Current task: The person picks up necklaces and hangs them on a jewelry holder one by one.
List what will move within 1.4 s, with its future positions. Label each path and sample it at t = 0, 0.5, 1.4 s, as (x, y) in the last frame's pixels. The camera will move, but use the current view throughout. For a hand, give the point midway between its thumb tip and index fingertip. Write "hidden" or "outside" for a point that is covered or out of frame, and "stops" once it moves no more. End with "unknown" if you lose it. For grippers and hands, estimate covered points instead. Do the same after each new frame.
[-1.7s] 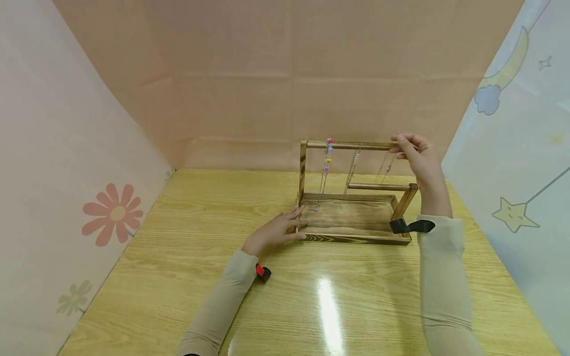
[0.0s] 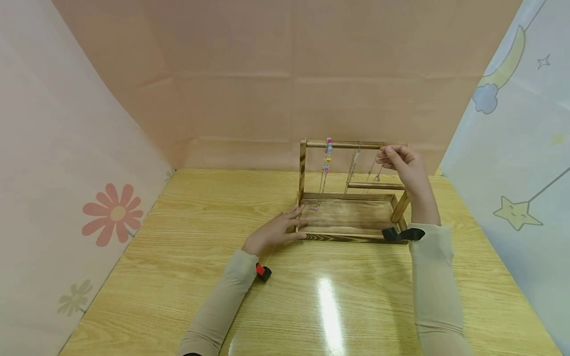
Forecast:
right hand: (390, 149) (388, 153) (389, 161)

